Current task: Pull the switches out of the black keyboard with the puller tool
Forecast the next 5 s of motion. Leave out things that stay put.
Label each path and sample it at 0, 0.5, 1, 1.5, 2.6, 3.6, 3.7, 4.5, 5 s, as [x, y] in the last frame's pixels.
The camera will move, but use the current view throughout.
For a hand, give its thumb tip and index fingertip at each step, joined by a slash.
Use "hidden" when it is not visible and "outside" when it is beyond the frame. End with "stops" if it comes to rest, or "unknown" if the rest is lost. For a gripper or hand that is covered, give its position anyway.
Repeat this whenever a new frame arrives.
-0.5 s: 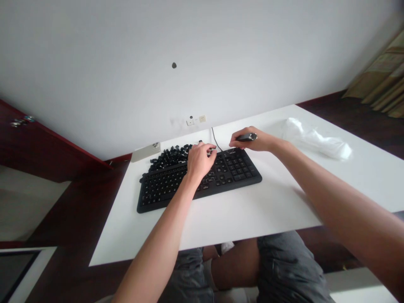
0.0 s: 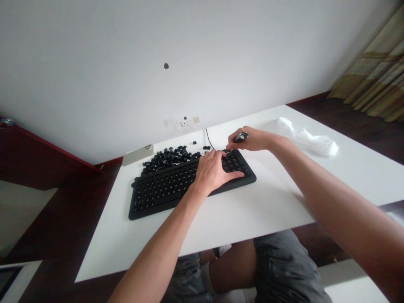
dark-handled puller tool: [240, 138] [239, 140] [238, 143] [234, 161] [241, 171] [244, 175] [245, 177] [247, 164] [253, 157]
left hand: [242, 174]/[226, 158] [245, 183]/[228, 157] [244, 180]/[228, 156] [244, 177]/[224, 158] [238, 175]/[234, 152] [229, 161]/[237, 153] [229, 161]/[237, 154] [197, 149]/[198, 149] [232, 163]/[225, 153]
right hand: [227, 148]/[234, 151] [227, 148]/[232, 151] [229, 149]/[229, 152] [236, 157]/[230, 161] [230, 165]/[229, 163] [231, 166]/[230, 167] [231, 166]/[230, 168] [239, 153]/[236, 154] [238, 151]/[239, 153]

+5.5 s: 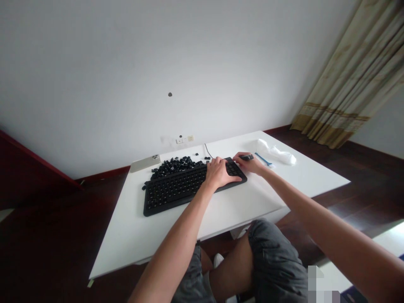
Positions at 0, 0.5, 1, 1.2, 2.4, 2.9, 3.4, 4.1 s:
dark-handled puller tool: [246, 158] [228, 153] [231, 147] [238, 150] [235, 154] [236, 165] [241, 173] [238, 170]
right hand: [234, 158]/[235, 162] [229, 160]/[229, 161] [229, 164]/[233, 160] [230, 164]/[235, 162] [231, 160]/[230, 161] [237, 161]/[232, 165] [235, 171]/[234, 171] [235, 167]/[232, 169]

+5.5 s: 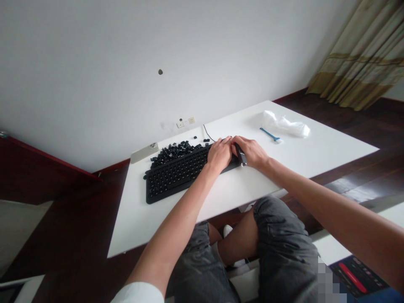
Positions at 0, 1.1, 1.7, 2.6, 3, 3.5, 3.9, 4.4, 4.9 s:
dark-handled puller tool: [241, 155] [242, 153] [245, 145] [248, 143] [262, 135] [256, 133] [251, 126] [247, 134] [246, 135]
left hand: [231, 145]/[235, 141] [232, 142]/[239, 144] [199, 138]/[202, 139] [203, 138]/[206, 139] [231, 146]/[230, 141] [247, 161]/[232, 144] stops
right hand: [234, 150]/[232, 149] [235, 144]/[234, 145] [241, 141]/[239, 141] [243, 141]/[241, 142] [248, 128]/[246, 137] [239, 128]/[246, 138] [236, 123]/[245, 132] [234, 129]/[240, 136] [232, 133]/[239, 138]

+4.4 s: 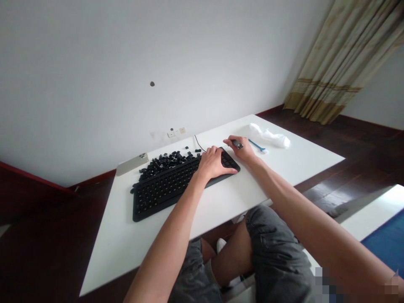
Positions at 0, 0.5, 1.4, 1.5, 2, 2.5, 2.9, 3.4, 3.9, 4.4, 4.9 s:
dark-handled puller tool: [237, 145] [236, 146] [234, 159] [234, 161] [233, 163] [234, 164] [233, 163] [234, 159] [234, 150] [236, 157] [235, 164]
left hand: [237, 171]/[224, 154] [236, 169]/[223, 154] [230, 163]/[222, 154] [227, 161]/[223, 152] [220, 157]/[226, 153] [218, 157]/[225, 154] [217, 157]/[223, 155] [217, 157]/[222, 155] [217, 156]/[223, 155] [217, 156]/[223, 156] [220, 157]/[226, 151]
right hand: [224, 140]/[230, 147] [223, 144]/[230, 149] [222, 155]/[228, 159] [223, 154]/[229, 159] [225, 157]/[224, 156] [226, 160]/[223, 158] [227, 162]/[224, 159] [229, 161]/[226, 158] [228, 154]/[225, 155] [228, 158]/[227, 158] [226, 159]/[225, 159]

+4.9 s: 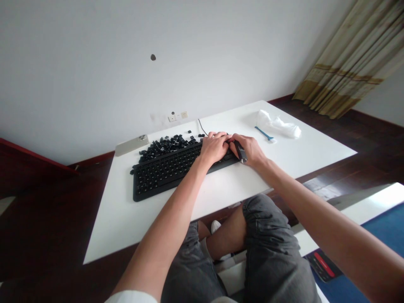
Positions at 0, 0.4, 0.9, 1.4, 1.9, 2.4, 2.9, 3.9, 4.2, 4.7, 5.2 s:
dark-handled puller tool: [240, 151] [239, 151] [239, 150] [238, 151] [238, 151] [238, 151] [239, 150] [250, 140] [264, 142] [255, 140] [259, 138]
left hand: [225, 143]/[231, 138] [231, 145]/[235, 136] [231, 144]/[236, 139] [231, 142]/[238, 139] [231, 141]/[237, 139] [232, 141]/[236, 141] [232, 141]/[236, 142] [225, 135]/[228, 130] [195, 135]/[196, 135] [206, 137]/[208, 135] [225, 144]/[226, 147]
right hand: [231, 146]/[230, 145] [231, 144]/[230, 145] [232, 144]/[234, 146] [234, 147]/[236, 147] [233, 143]/[234, 145] [233, 144]/[235, 146] [233, 144]/[235, 146] [244, 133]/[242, 134] [249, 133]/[243, 139] [238, 136]/[235, 141] [237, 133]/[236, 143]

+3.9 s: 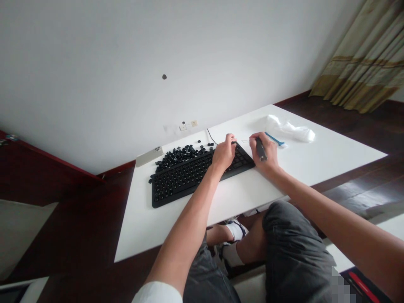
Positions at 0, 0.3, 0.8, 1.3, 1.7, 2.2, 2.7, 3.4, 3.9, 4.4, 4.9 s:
dark-handled puller tool: [259, 148] [274, 149] [264, 148] [268, 147] [261, 150] [255, 143] [238, 145] [235, 152] [237, 162] [244, 169] [243, 167]
left hand: [234, 144]/[237, 139] [205, 145]/[205, 145] [216, 147]/[217, 145] [234, 153]/[235, 156] [229, 160]/[227, 156] [240, 176]/[228, 156] [240, 176]/[228, 157] [236, 169]/[226, 156] [235, 168]/[226, 159] [233, 168]/[227, 157] [234, 166]/[230, 157]
right hand: [252, 142]/[250, 143] [257, 142]/[252, 147] [246, 145]/[244, 150] [245, 142]/[245, 152] [242, 146]/[243, 150] [236, 141]/[240, 146] [227, 142]/[234, 146] [227, 146]/[234, 150] [228, 156]/[236, 160] [230, 161]/[235, 166] [229, 162]/[234, 166]

